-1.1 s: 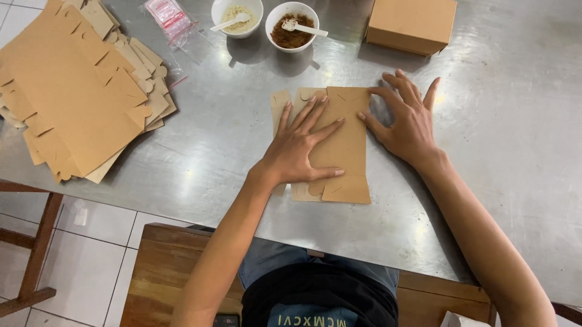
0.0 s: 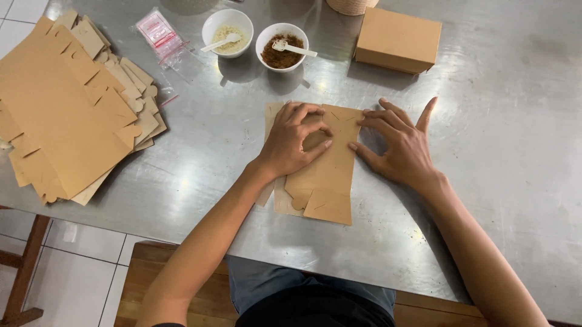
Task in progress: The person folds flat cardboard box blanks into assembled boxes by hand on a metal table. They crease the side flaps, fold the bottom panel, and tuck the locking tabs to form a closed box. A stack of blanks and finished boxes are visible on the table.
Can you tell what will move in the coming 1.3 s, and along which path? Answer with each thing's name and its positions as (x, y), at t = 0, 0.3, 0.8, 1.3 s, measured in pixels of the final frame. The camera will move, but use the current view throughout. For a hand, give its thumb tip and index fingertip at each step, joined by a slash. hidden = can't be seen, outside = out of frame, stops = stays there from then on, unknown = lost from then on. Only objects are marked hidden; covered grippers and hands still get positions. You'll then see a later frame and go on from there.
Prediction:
right hand: (352, 146)/(358, 125) (355, 140)/(360, 125) (346, 193)/(358, 125) (346, 166)/(359, 124)

